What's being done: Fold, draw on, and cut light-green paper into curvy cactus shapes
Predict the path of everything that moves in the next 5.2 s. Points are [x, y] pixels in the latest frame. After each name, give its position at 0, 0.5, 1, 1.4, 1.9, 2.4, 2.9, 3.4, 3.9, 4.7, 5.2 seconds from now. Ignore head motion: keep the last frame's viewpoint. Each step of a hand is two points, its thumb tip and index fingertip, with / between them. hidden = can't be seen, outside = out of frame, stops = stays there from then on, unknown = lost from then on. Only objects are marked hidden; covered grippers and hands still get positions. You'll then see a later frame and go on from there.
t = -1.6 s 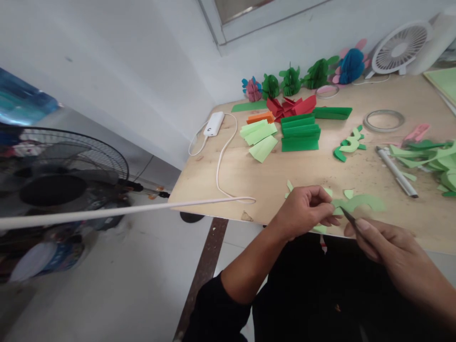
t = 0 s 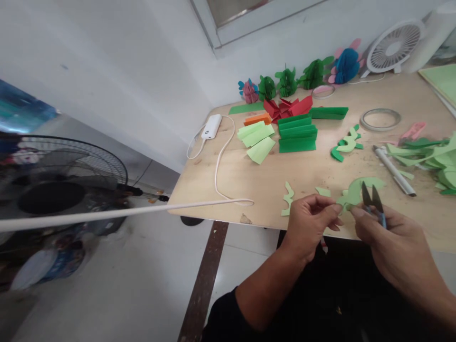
blue-handled thread snips: [375, 205] [366, 211] [351, 221] [351, 219] stops
light-green curvy paper cutout: [356, 191] [334, 186] [334, 182] [337, 183] [338, 183] [338, 182] [338, 183] [338, 185] [336, 185] stops
left hand: [350, 205]/[338, 208] [337, 202]/[328, 206] [340, 199]/[329, 203] [343, 200]/[332, 204] [342, 200]/[333, 205] [341, 198]/[333, 203] [342, 199]/[332, 205] [349, 196]/[332, 206] [339, 198]/[329, 202] [339, 194]/[327, 203] [338, 197]/[327, 204]
right hand: [347, 208]/[359, 224] [367, 198]/[356, 218] [350, 214]/[356, 248] [352, 214]/[357, 248] [351, 213]/[359, 249] [353, 213]/[360, 249] [351, 213]/[360, 249] stops

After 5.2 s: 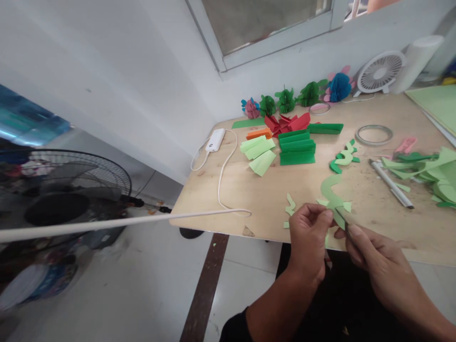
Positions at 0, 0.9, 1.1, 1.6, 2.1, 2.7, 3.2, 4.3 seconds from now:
blue-handled thread snips: [349, 228] [348, 227] [348, 228] [348, 227] [348, 228] [348, 228] [365, 223] [386, 209]
light-green curvy paper cutout: [332, 198] [332, 198] [332, 198] [332, 198] [332, 198] [332, 199] [330, 201] [339, 214]
left hand: [337, 209]/[327, 215] [336, 210]/[327, 215] [336, 211]/[327, 214] [335, 211]/[327, 215] [336, 211]/[326, 216] [337, 211]/[327, 216] [336, 211]/[326, 216] [352, 226]/[336, 233]
right hand: [347, 226]/[363, 260] [346, 225]/[361, 259] [347, 225]/[362, 260] [348, 224]/[362, 261] [348, 225]/[360, 261] [348, 224]/[361, 262] [361, 225]/[358, 243] [361, 209]/[368, 225]

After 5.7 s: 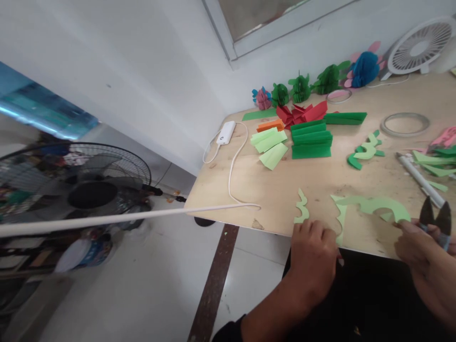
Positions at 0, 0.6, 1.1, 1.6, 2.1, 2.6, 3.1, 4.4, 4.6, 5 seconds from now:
blue-handled thread snips: [435, 224] [419, 221] [406, 219] [348, 224] [339, 213] [325, 212] stops
light-green curvy paper cutout: [378, 205] [366, 203] [357, 201] [302, 207] [302, 207] [303, 209] [304, 211] stops
long light-green paper offcut: [341, 217] [381, 194] [379, 202] stops
left hand: [331, 245]/[332, 246] [381, 218]/[377, 217] [300, 224]/[300, 216] [296, 224]/[300, 219] [295, 215]/[300, 205] [296, 214]/[298, 205] [295, 213]/[298, 204] [294, 216]/[296, 215] [293, 214]/[295, 216] [295, 211]/[298, 213]

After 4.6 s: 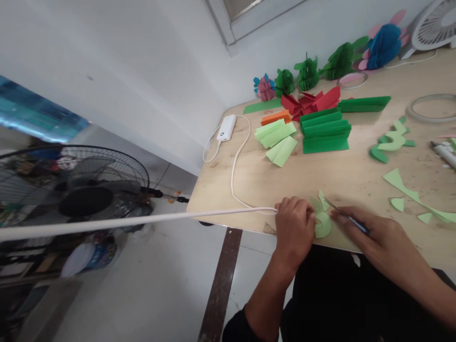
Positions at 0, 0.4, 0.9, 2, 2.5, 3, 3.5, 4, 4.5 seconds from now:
light-green curvy paper cutout: [323, 202] [326, 203] [326, 212] hidden hidden hidden hidden hidden hidden
left hand: [309, 215]/[313, 218] [313, 213]/[317, 215] [315, 213]/[318, 209] [318, 216]/[319, 219] [319, 217]/[320, 217] [318, 215]/[318, 219] [316, 223]/[316, 218] [315, 224]/[317, 219] [312, 227]/[318, 221]

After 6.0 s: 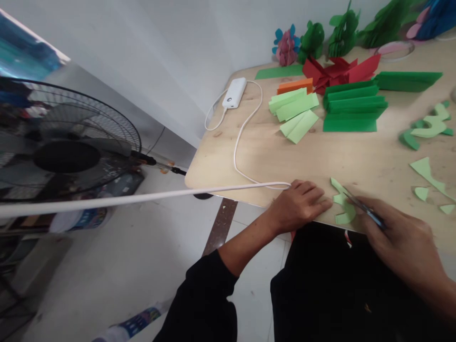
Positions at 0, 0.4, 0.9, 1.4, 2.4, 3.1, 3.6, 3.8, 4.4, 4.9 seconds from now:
blue-handled thread snips: [363, 208] [363, 208] [363, 208] [367, 209] [381, 210] [379, 215] [378, 206] [364, 189] [343, 180] [342, 179]
left hand: [321, 206]/[327, 203] [323, 206]/[328, 204] [338, 205]/[332, 195] [337, 201]/[334, 196] [327, 215]/[336, 206] [330, 220]/[337, 207] stops
right hand: [360, 212]/[349, 200] [356, 210]/[347, 199] [358, 210]/[348, 200] [357, 208]/[348, 201] [364, 207]/[357, 203] [365, 213]/[354, 206] [364, 207]/[356, 201] [352, 193]/[353, 186] [337, 187]/[347, 185] [335, 185]/[347, 183]

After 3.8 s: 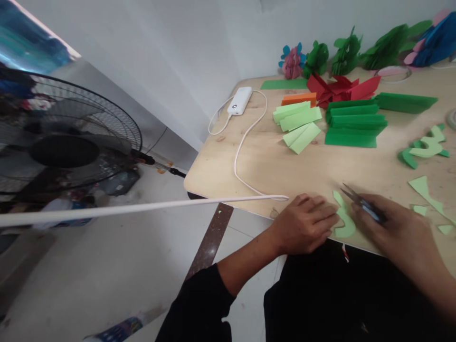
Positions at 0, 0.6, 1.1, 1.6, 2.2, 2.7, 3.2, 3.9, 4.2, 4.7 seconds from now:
blue-handled thread snips: [363, 204] [343, 193] [341, 192] [339, 192] [375, 220] [362, 207] [369, 227] [352, 228] [345, 227] [366, 244]
left hand: [331, 232]/[337, 219] [331, 231]/[337, 219] [331, 231]/[338, 219] [331, 231]/[338, 219] [330, 231]/[336, 220] [330, 231]/[337, 219] [330, 230]/[336, 219] [327, 232]/[329, 222] [326, 232]/[324, 224] [327, 232]/[333, 219]
right hand: [352, 207]/[353, 200] [337, 200]/[346, 198] [335, 198]/[347, 197] [335, 195]/[345, 195] [366, 221]/[358, 209] [355, 207]/[348, 200] [362, 228]/[353, 222] [357, 229]/[339, 211] [356, 229]/[336, 213] [373, 243]/[351, 223]

